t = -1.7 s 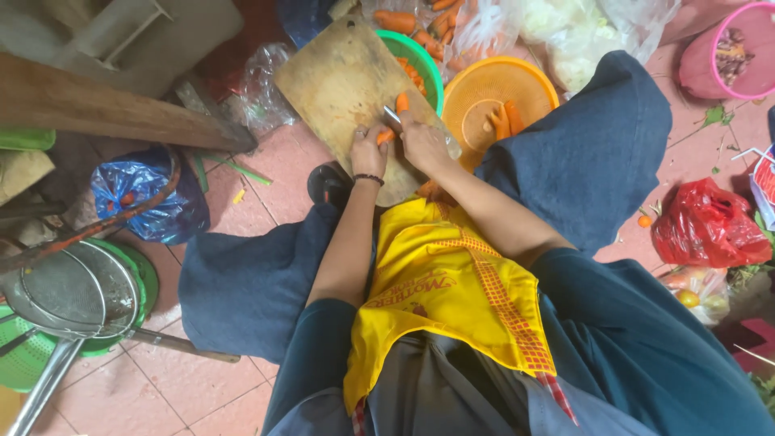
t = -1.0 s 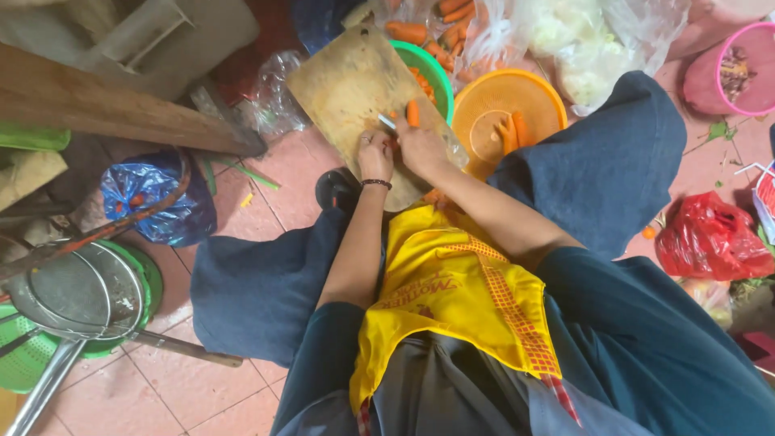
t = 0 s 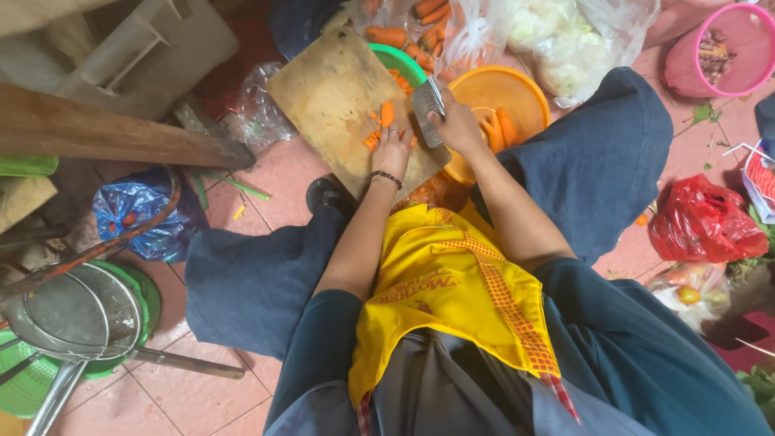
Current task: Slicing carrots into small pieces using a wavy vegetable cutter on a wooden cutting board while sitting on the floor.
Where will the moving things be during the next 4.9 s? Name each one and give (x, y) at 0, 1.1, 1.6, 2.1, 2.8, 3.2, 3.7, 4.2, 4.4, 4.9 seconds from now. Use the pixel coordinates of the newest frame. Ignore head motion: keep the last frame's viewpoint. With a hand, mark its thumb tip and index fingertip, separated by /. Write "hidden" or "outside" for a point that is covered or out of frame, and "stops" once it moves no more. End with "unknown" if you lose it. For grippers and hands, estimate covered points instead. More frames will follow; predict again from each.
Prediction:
wavy metal vegetable cutter: (429, 111) (377, 123) (382, 117) (377, 125) (370, 118) (369, 128) (370, 120) (422, 100) (420, 112) (364, 148)
peeled carrot section: (374, 138) hidden (378, 139) (375, 142) (368, 140) (366, 141) (367, 139) (389, 126) (386, 122) (380, 112)
left hand: (408, 146)/(408, 131) (375, 134)/(372, 129) (375, 138)/(370, 134) (370, 140)/(368, 135) (370, 144)/(369, 131) (367, 141)/(366, 131) (366, 143)/(365, 139) (382, 123)/(374, 109) (396, 113)/(389, 94) (309, 106)/(296, 98)
right hand: (429, 114)/(440, 94) (393, 138)/(392, 124) (390, 132)/(393, 114) (387, 138)/(391, 121) (382, 133)/(387, 120) (385, 139)/(383, 126) (381, 137)/(381, 117) (420, 115)/(432, 96) (424, 125)/(433, 118) (375, 152)/(368, 134)

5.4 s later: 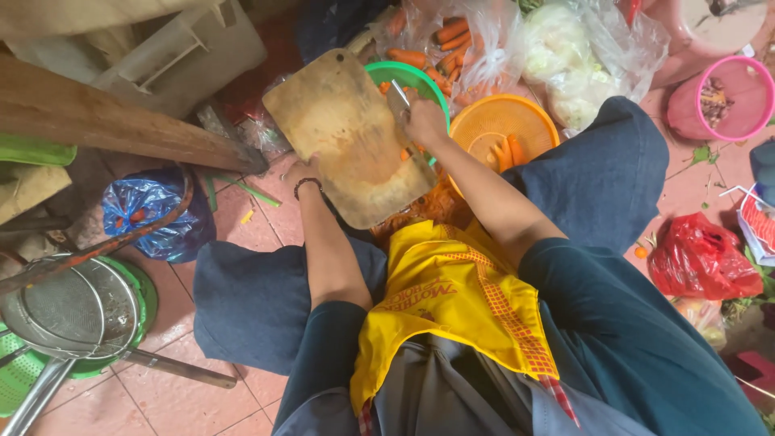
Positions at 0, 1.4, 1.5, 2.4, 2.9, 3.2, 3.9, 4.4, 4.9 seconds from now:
wavy metal vegetable cutter: (398, 99) (400, 135) (392, 135) (394, 136) (388, 144) (417, 123) (391, 134) (391, 137) (383, 140)
left hand: (318, 152)/(303, 166) (391, 150)/(384, 143) (391, 150)/(384, 144) (387, 161)/(384, 152) (385, 159)/(384, 154) (392, 161)/(382, 143) (387, 157)/(381, 145) (388, 156)/(383, 141) (385, 160)/(380, 148)
right hand: (401, 112)/(408, 98) (406, 149)/(411, 135) (401, 148)/(407, 138) (400, 151)/(405, 138) (396, 155)/(403, 145) (420, 135)/(427, 125) (398, 148)/(404, 135) (397, 153)/(402, 140) (394, 152)/(398, 142)

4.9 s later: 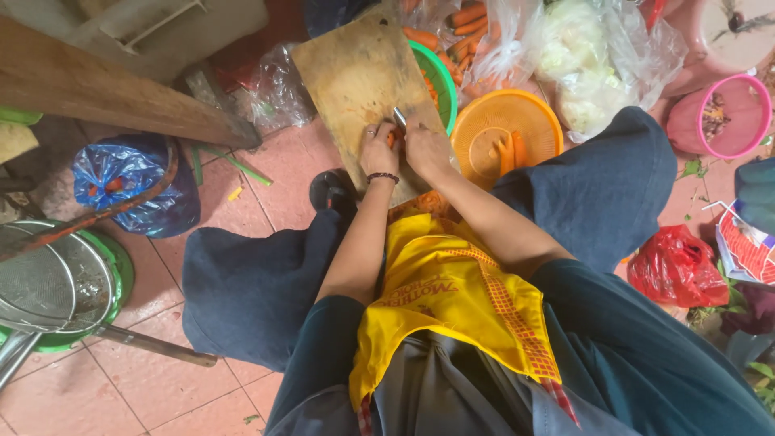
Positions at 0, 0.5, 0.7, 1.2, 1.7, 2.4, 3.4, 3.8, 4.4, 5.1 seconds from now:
wavy metal vegetable cutter: (398, 121) (418, 118) (433, 111) (413, 113) (405, 115) (395, 118) (390, 105) (381, 129) (440, 105) (515, 139)
wooden cutting board: (369, 107) (369, 107) (369, 107) (369, 107) (369, 107) (369, 107) (369, 107) (374, 92) (347, 96) (398, 109)
thick peeled carrot section: (392, 138) (399, 141) (396, 138) (401, 134) (398, 136) (394, 135) (388, 127) (407, 112) hidden hidden
long peeled carrot: (506, 154) (506, 154) (506, 154) (506, 154) (506, 154) (506, 154) (506, 154) (506, 154) (506, 154) (513, 175)
left hand: (397, 142)/(394, 128) (381, 143)/(402, 124) (387, 146)/(403, 133) (404, 148)/(398, 123) (401, 147)/(396, 124) (394, 139)/(392, 127) (385, 134)/(387, 125) (353, 139)/(339, 137) (326, 142)/(315, 136) (368, 144)/(346, 123)
right hand: (408, 135)/(414, 125) (422, 125)/(434, 112) (432, 124)/(445, 110) (417, 128)/(425, 116) (411, 129)/(418, 114) (404, 131)/(410, 124) (397, 120)/(404, 110) (385, 133)/(389, 119) (444, 110)/(453, 96) (515, 142)/(522, 135)

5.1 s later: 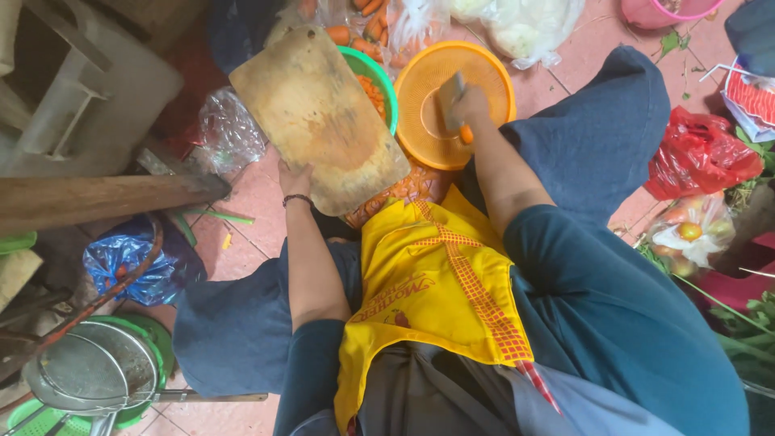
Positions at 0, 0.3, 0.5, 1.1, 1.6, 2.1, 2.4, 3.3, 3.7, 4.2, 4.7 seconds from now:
wavy metal vegetable cutter: (452, 97) (435, 127) (436, 134) (378, 121) (351, 112) (348, 127) (350, 131) (356, 127) (352, 126) (364, 139) (352, 135)
wooden cutting board: (320, 120) (328, 132) (331, 135) (308, 130) stops
long peeled carrot: (466, 132) (443, 135) (426, 136) (367, 143) (351, 142) (354, 148) (326, 142) (307, 138) stops
left hand: (313, 161)/(285, 150) (333, 180)/(317, 174) (332, 181)/(298, 176) (355, 145)/(358, 137) (350, 159)/(344, 136) (355, 158)/(349, 135) (328, 157)/(323, 134) (361, 141)/(357, 138) (358, 143)/(354, 131) (350, 146)/(348, 138) (352, 145)/(349, 145)
right hand: (452, 101)/(458, 90) (442, 129)/(442, 117) (437, 139)/(444, 121) (384, 113)/(383, 105) (362, 124)/(362, 107) (361, 134)/(356, 122) (362, 135)/(362, 121) (366, 140)/(367, 125) (369, 138)/(364, 125) (368, 144)/(369, 126) (360, 146)/(363, 129)

